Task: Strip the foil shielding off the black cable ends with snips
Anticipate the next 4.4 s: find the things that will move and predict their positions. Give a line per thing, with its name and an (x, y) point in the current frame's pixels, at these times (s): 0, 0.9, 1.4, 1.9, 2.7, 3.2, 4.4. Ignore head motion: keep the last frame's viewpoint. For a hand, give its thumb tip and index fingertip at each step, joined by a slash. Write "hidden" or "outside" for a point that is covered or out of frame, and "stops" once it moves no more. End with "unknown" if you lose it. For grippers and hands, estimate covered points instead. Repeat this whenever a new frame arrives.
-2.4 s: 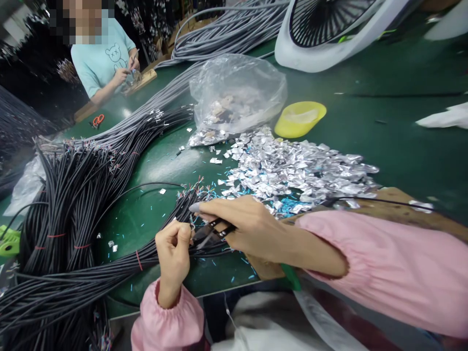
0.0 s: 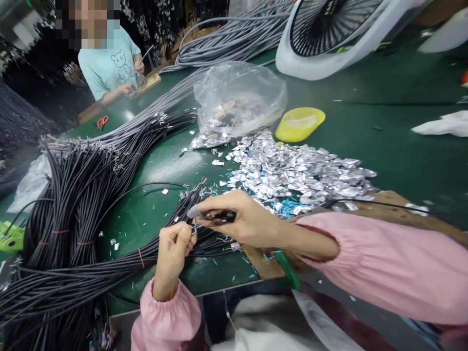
black snips: (215, 216) (216, 221) (214, 198) (221, 213) (225, 205) (221, 216) (226, 217)
left hand: (189, 222)/(192, 246) (190, 224)/(194, 246) (198, 228)/(201, 231) (190, 225)/(194, 244) (185, 224)/(189, 245) (189, 224)/(192, 245) (199, 226)/(197, 230)
right hand: (200, 221)/(187, 217) (199, 223)/(184, 216) (202, 220)/(194, 220) (201, 223)/(186, 212) (200, 213)/(194, 209) (200, 218)/(185, 208) (209, 216)/(194, 212)

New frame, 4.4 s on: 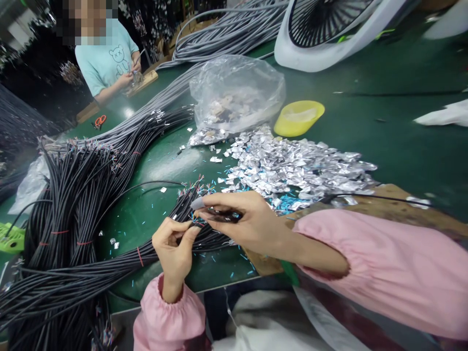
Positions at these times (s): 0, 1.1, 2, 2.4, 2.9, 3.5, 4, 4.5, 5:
black cable: (186, 230) (189, 231) (190, 231) (191, 233) (193, 232) (191, 229) (189, 228) (190, 232) (193, 220)
left hand: (196, 224)/(195, 228) (200, 223)/(200, 223) (200, 222)/(201, 226) (202, 223)/(203, 227) (200, 223)/(203, 229) (196, 225)/(202, 228) (189, 222)/(198, 234) (190, 225)/(199, 244) (192, 225)/(196, 207)
right hand: (205, 215)/(191, 210) (210, 212)/(197, 212) (215, 203)/(197, 198) (214, 210)/(194, 204) (210, 213)/(196, 207) (205, 215)/(189, 211) (201, 220)/(183, 210) (203, 225)/(182, 213) (205, 214)/(186, 201)

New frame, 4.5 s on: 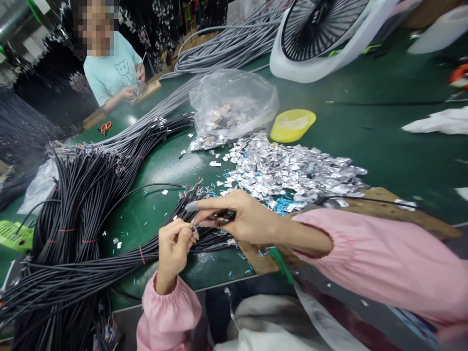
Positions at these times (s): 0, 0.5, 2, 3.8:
black snips: (219, 216) (218, 209) (196, 188) hidden
black cable: (189, 230) (193, 219) hidden hidden
left hand: (190, 223)/(198, 242) (192, 224)/(195, 207) (204, 265)/(206, 259) unknown
right hand: (201, 222)/(182, 211) (203, 213)/(186, 201) (193, 191)/(184, 194) unknown

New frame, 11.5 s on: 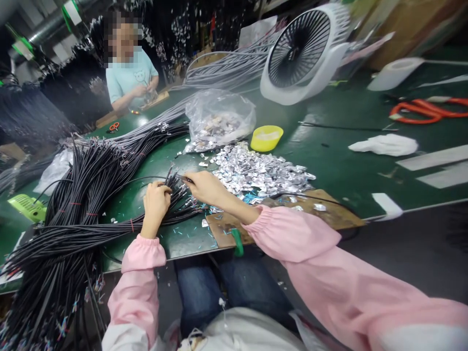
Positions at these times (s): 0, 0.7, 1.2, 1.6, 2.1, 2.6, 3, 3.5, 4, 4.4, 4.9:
black snips: (189, 180) (195, 176) (196, 174) (193, 181) (196, 184) (199, 184) (197, 182) (199, 186) (198, 188) (200, 191) (198, 176)
left hand: (165, 192)/(172, 192) (178, 192)/(180, 191) (184, 187)/(185, 186) (179, 185)/(179, 178) (177, 186)/(178, 188) (178, 187)/(183, 188) (175, 185)/(176, 189) (176, 186)/(175, 190) (170, 180)/(172, 198) (172, 186)/(166, 205) (181, 187)/(182, 198)
right hand: (185, 181)/(182, 182) (189, 176)/(187, 178) (190, 175)/(187, 177) (183, 181)/(177, 181) (184, 183)/(178, 184) (186, 183)/(181, 184) (183, 180)/(182, 177) (182, 182)/(178, 186) (181, 182)/(178, 185) (189, 189)/(173, 190) (183, 182)/(181, 179)

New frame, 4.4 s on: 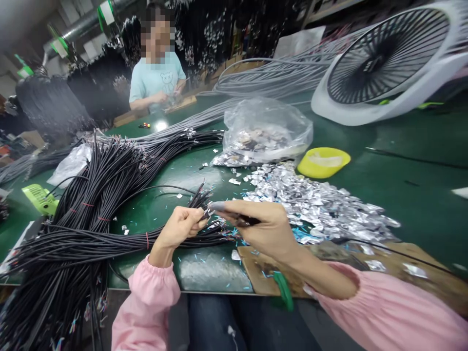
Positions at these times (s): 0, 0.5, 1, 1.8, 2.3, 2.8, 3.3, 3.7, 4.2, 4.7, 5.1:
black snips: (245, 219) (242, 198) (236, 206) (242, 200) (224, 200) (234, 200) (239, 207) (239, 206) (240, 202) (237, 214) (238, 220)
black cable: (199, 218) (206, 215) (209, 213) (201, 203) (199, 204) (200, 205) (200, 208) (202, 209) (192, 210) (196, 218) (198, 218)
left hand: (210, 209)/(193, 227) (220, 210)/(212, 220) (209, 208)/(212, 217) (209, 198)/(206, 209) (207, 197)/(201, 214) (210, 200)/(206, 211) (211, 206)/(207, 211) (209, 204)/(209, 211) (200, 202)/(199, 214) (207, 212)/(205, 218) (210, 213)/(205, 221)
right hand: (227, 214)/(207, 211) (220, 203)/(216, 198) (222, 209)/(219, 204) (224, 196)/(219, 200) (210, 201)/(213, 191) (215, 197)/(214, 195) (221, 201)/(216, 206) (223, 204)/(223, 214) (221, 198)/(213, 193) (219, 207)/(209, 210) (218, 209)/(209, 217)

